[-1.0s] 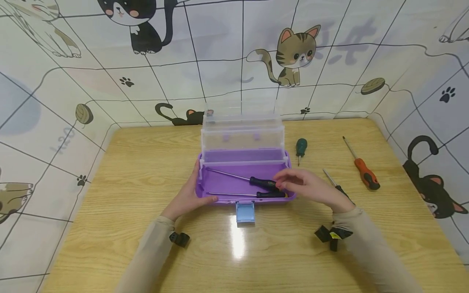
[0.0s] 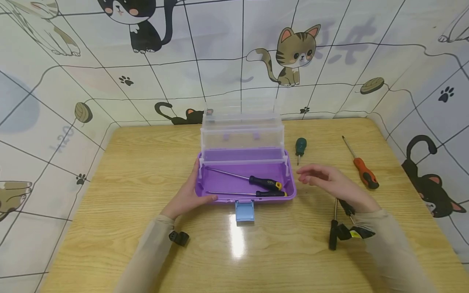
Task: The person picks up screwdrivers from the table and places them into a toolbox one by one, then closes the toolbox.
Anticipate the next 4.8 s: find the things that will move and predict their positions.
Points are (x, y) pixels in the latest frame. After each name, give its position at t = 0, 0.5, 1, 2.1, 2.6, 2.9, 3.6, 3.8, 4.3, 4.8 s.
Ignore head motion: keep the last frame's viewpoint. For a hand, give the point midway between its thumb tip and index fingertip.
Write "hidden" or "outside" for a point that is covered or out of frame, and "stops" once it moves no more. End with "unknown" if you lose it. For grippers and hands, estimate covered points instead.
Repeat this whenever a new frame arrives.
black-handled screwdriver: (349, 207) (349, 207) (349, 207) (349, 207) (349, 207) (349, 207) (349, 207) (340, 196) (337, 192) (336, 185)
right hand: (304, 175) (314, 174) (322, 175) (338, 177) (342, 179) (345, 182) (348, 187) (346, 190) (344, 193) (344, 187)

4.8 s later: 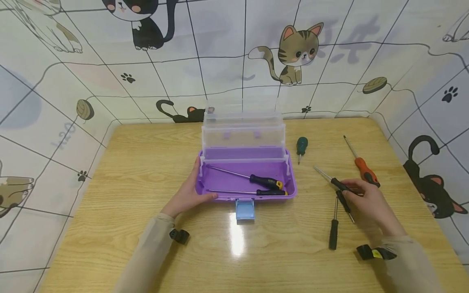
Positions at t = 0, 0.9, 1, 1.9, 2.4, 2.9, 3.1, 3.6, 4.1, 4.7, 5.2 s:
black-handled screwdriver: (338, 184) (336, 175) (335, 175) (333, 171) (332, 167) (330, 164) (328, 164) (324, 161) (319, 159) (313, 156) (309, 153)
right hand: (345, 186) (345, 176) (344, 175) (342, 172) (342, 168) (339, 165) (338, 164) (333, 161) (327, 160) (321, 156) (318, 153)

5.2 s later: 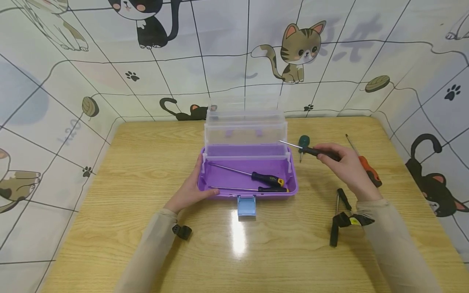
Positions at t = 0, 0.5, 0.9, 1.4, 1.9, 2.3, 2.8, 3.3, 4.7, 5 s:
black-handled screwdriver: (310, 151) (304, 149) (296, 147) (284, 144) (266, 145) (258, 145) (252, 150) (252, 153) stops
right hand: (319, 151) (313, 149) (305, 147) (293, 143) (275, 145) (267, 144) (261, 149) (261, 152) (296, 149) (304, 150)

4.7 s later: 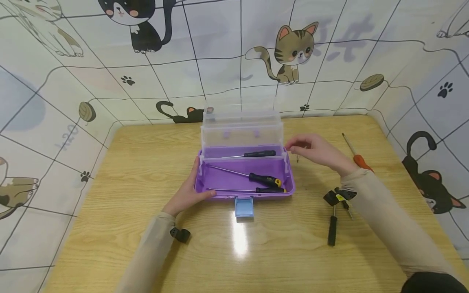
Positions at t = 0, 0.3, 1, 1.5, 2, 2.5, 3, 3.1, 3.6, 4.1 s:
black-handled flathead screwdriver: (333, 218) (333, 218) (333, 218) (333, 218) (333, 218) (333, 218) (333, 218) (332, 219) (326, 222) (320, 217)
small black screwdriver: (345, 204) (345, 204) (345, 204) (345, 204) (345, 204) (345, 204) (345, 204) (339, 197) (343, 198) (344, 202)
right hand: (292, 148) (300, 149) (312, 152) (321, 166) (327, 178) (330, 194) (338, 211) (340, 215) (333, 220) (322, 215)

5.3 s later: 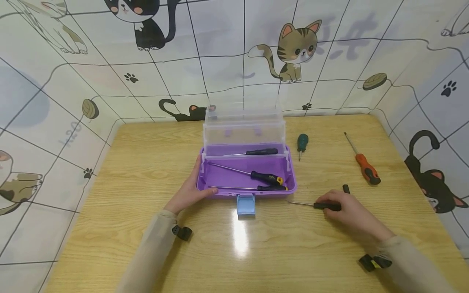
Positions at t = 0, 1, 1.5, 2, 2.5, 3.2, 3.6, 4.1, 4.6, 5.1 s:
black-handled flathead screwdriver: (317, 205) (333, 183) (336, 173) (330, 167) (328, 165) (328, 166) (325, 166) (322, 163) (317, 159) (305, 156)
right hand: (323, 206) (340, 184) (344, 174) (338, 168) (337, 166) (336, 167) (333, 167) (330, 165) (325, 160) (312, 156)

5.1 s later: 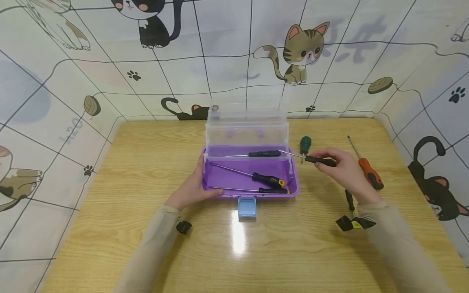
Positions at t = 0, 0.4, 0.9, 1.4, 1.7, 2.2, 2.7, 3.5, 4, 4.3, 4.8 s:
black-handled flathead screwdriver: (309, 159) (302, 155) (296, 150) (287, 144) (282, 142) (271, 141) (264, 138) (252, 144) (251, 148) stops
right hand: (316, 159) (310, 156) (304, 151) (294, 145) (290, 143) (279, 142) (272, 139) (259, 144) (260, 140) (267, 138) (276, 137)

